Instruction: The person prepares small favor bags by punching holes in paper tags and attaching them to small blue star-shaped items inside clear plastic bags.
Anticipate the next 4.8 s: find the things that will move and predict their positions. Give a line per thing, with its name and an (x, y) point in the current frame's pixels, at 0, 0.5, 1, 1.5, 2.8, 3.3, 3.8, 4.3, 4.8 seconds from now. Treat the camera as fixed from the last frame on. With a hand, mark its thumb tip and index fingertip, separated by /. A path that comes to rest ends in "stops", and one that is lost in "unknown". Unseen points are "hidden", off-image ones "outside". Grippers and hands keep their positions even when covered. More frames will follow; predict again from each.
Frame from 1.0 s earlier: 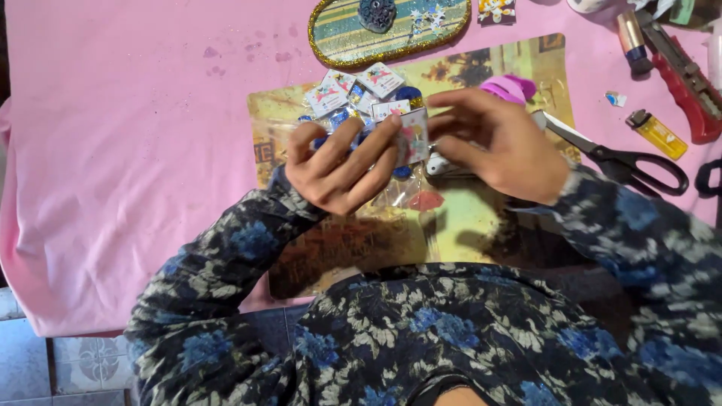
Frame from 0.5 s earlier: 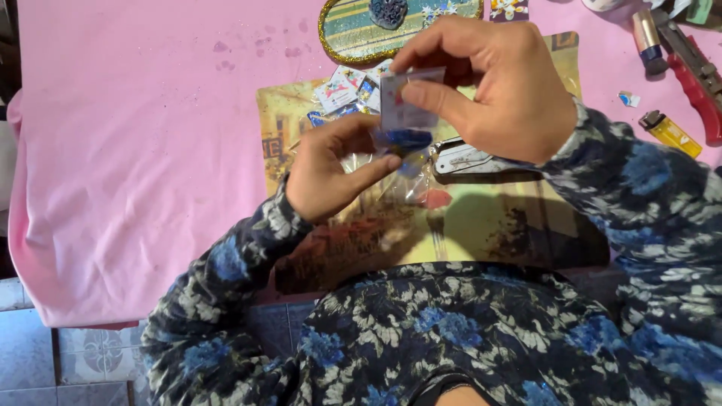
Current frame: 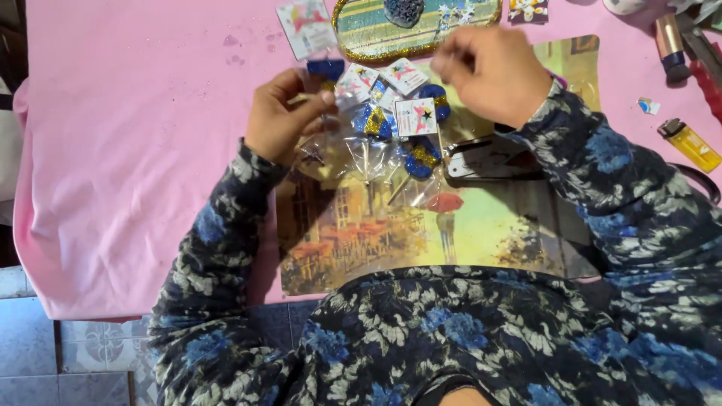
clear tagged bag with narrow blue and gold topper: (325, 77) (396, 37) (386, 64) (410, 79) (344, 42) (362, 47) (383, 77) (390, 82) (390, 81)
clear tagged bag with pointed blue and gold topper: (373, 121) (374, 116) (491, 74) (449, 89) (395, 28) (408, 40) (421, 80) (432, 87) (430, 87)
clear tagged bag with round blue and gold topper: (433, 104) (433, 104) (433, 104) hidden (420, 110) (514, 74) (470, 84) (479, 88) (478, 84)
left hand: (336, 102)/(335, 75) (386, 56)/(392, 16) (385, 59)/(392, 36) (411, 72)/(422, 41) (386, 56)/(361, 38) (385, 60)/(376, 42) (386, 69)/(392, 76) (366, 60)/(395, 64) (361, 53)/(377, 81)
right hand: (433, 63)/(438, 71) (420, 107)/(427, 98) (499, 3)/outside (458, 22)/outside (417, 99)/(428, 53) (492, 24)/(487, 27) (476, 22)/(490, 41) (488, 22)/(477, 29) (488, 18)/(485, 21)

